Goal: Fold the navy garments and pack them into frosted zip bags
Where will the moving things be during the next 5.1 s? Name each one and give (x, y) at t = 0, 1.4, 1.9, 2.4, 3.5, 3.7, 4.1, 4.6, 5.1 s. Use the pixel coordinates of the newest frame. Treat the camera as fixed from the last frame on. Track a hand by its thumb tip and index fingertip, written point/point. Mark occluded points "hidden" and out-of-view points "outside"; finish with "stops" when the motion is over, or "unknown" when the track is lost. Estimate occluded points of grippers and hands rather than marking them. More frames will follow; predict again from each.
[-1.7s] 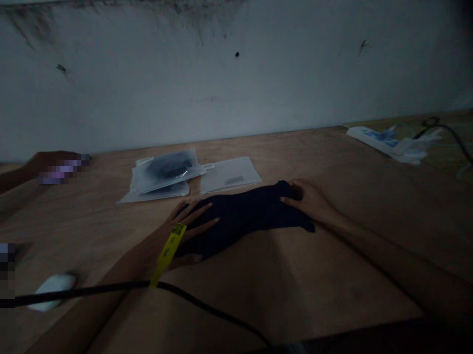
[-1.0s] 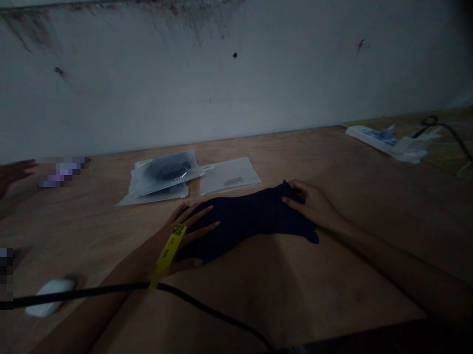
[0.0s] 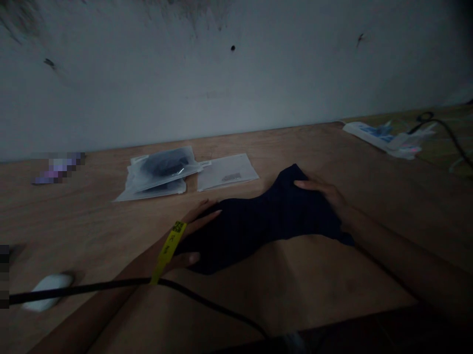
navy garment: (259, 219) (225, 234) (237, 224) (238, 232) (230, 227) (228, 230) (221, 266) stops
frosted zip bag: (226, 171) (226, 171) (226, 171) (226, 171) (226, 171) (226, 171) (226, 171) (223, 179) (220, 192)
left hand: (207, 263)/(220, 212) (207, 235)/(212, 228) (216, 260)/(229, 234) (215, 249)/(229, 232) (210, 242)/(222, 220) (203, 228)/(214, 207) (213, 219)/(214, 193) (209, 211)/(209, 208) (213, 220)/(215, 209)
right hand: (293, 181)/(284, 175) (238, 230)/(247, 213) (251, 211)/(253, 192) (252, 220)/(246, 194) (246, 239)/(235, 220) (249, 236)/(235, 229) (243, 274)/(226, 262) (242, 273)/(226, 263) (249, 281)/(228, 265)

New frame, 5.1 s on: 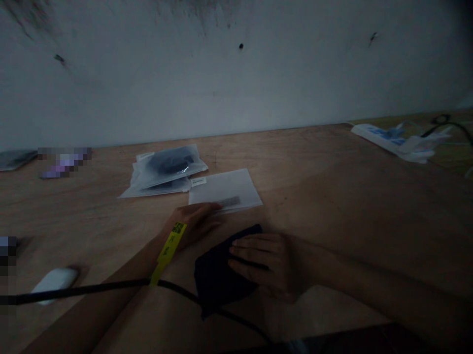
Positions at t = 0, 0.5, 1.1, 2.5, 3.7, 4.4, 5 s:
navy garment: (223, 269) (222, 273) (229, 256) (238, 207) (242, 205) (238, 207) (235, 207)
frosted zip bag: (225, 192) (225, 197) (235, 202) (237, 207) (240, 209) (238, 209) (234, 208)
left hand: (217, 220)/(219, 209) (210, 228)/(223, 219) (217, 235)/(234, 218) (221, 244)/(238, 229) (222, 232)/(240, 211) (212, 234)/(236, 221) (209, 231)/(229, 223)
right hand: (253, 284)/(231, 266) (242, 274)/(229, 270) (249, 238)/(237, 233) (258, 224)/(247, 220) (218, 263)/(214, 256) (234, 249)/(238, 249) (280, 226)/(281, 230)

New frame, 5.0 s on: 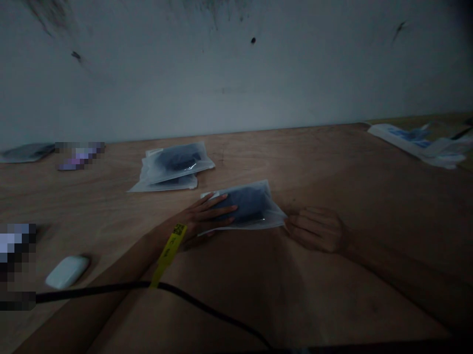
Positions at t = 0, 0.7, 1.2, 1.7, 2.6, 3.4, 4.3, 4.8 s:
navy garment: (241, 206) (250, 218) (275, 196) (296, 182) (305, 180) stops
frosted zip bag: (241, 207) (251, 220) (277, 200) (300, 183) (309, 181) stops
frosted zip bag: (178, 161) (178, 161) (178, 161) (178, 161) (178, 161) (181, 160) (235, 202) (239, 209)
navy garment: (180, 158) (180, 158) (180, 158) (180, 158) (180, 158) (184, 157) (238, 197) (241, 204)
left hand: (214, 229)/(234, 222) (232, 249)/(254, 234) (231, 252)/(242, 211) unknown
right hand: (288, 228)/(289, 232) (278, 234)/(254, 212) (299, 204)/(277, 189) (305, 201)/(292, 179) (269, 248)/(252, 217) (269, 249)/(252, 217) (274, 235)/(259, 221) (269, 236)/(256, 213)

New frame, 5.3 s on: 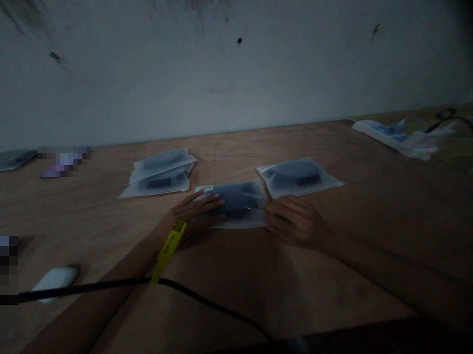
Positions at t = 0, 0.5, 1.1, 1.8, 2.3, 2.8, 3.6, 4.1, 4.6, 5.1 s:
frosted zip bag: (232, 205) (229, 203) (236, 210) (233, 211) (237, 206) (240, 202) (238, 201) (241, 202) (234, 195) (231, 183)
navy garment: (234, 201) (230, 200) (239, 207) (237, 207) (239, 202) (242, 198) (239, 199) (246, 214) (249, 246) (246, 242)
left hand: (211, 226)/(225, 219) (210, 223)/(226, 214) (223, 238)/(237, 231) (233, 241)/(243, 237) (217, 230)/(223, 229) (203, 227)/(207, 228) (222, 225)/(227, 225) (227, 232)/(233, 204) (214, 222)/(221, 199) (211, 214)/(218, 192)
right hand: (268, 222)/(268, 223) (269, 227)/(266, 226) (266, 231)/(262, 235) (268, 240)/(258, 241) (270, 229)/(268, 230) (273, 224)/(278, 226) (258, 239)/(247, 220) (259, 243)/(256, 234) (264, 279)/(258, 281) (270, 235)/(257, 221)

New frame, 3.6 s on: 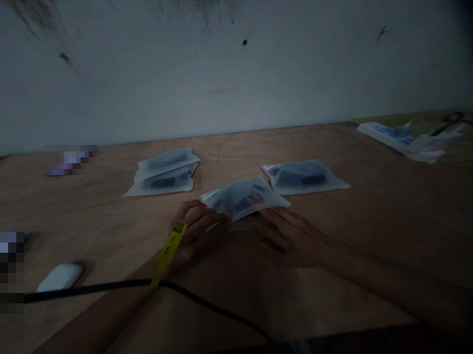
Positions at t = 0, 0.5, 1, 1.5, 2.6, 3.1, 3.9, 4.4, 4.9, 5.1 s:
frosted zip bag: (242, 202) (245, 202) (237, 195) (236, 183) (234, 178) stops
navy garment: (243, 200) (249, 214) (253, 247) (250, 242) (256, 225) (260, 219) (243, 221) (238, 219) (243, 263) (242, 270)
left hand: (226, 225)/(231, 225) (231, 233)/(237, 204) (217, 222)/(224, 199) (214, 214)/(221, 192) (227, 237)/(237, 203) (224, 253)/(230, 253) (200, 209)/(200, 193) (186, 198)/(181, 200) (163, 229)/(179, 239) (199, 222)/(205, 232)
right hand: (262, 241)/(251, 221) (263, 244)/(259, 235) (268, 280)/(262, 283) (274, 236)/(261, 222) (270, 225)/(263, 218) (285, 208)/(283, 186) (276, 201)/(275, 183) (283, 196)/(284, 194) (333, 258)/(293, 250) (280, 223)/(276, 220)

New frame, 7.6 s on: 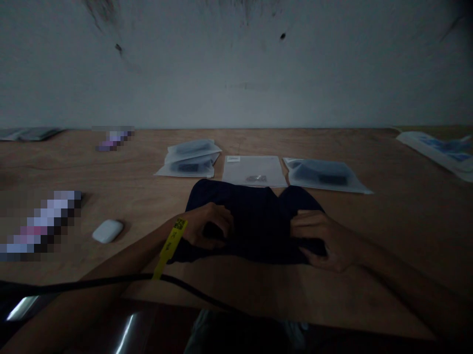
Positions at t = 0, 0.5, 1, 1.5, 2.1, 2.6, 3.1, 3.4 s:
navy garment: (253, 224) (252, 217) (262, 219) (262, 211) (262, 210) (266, 215) (273, 221) (269, 222)
left hand: (226, 247)/(222, 247) (217, 225)/(220, 226) (204, 212)/(210, 203) (206, 195)/(215, 190) (218, 194)/(221, 183) (220, 191)/(219, 194) (227, 198)/(228, 196) (227, 197)/(230, 195)
right hand: (303, 249)/(300, 250) (298, 231)/(296, 231) (304, 208)/(300, 202) (301, 203)/(293, 191) (300, 201)/(307, 201) (304, 194)/(300, 196) (314, 192)/(298, 179) (300, 189)/(288, 175)

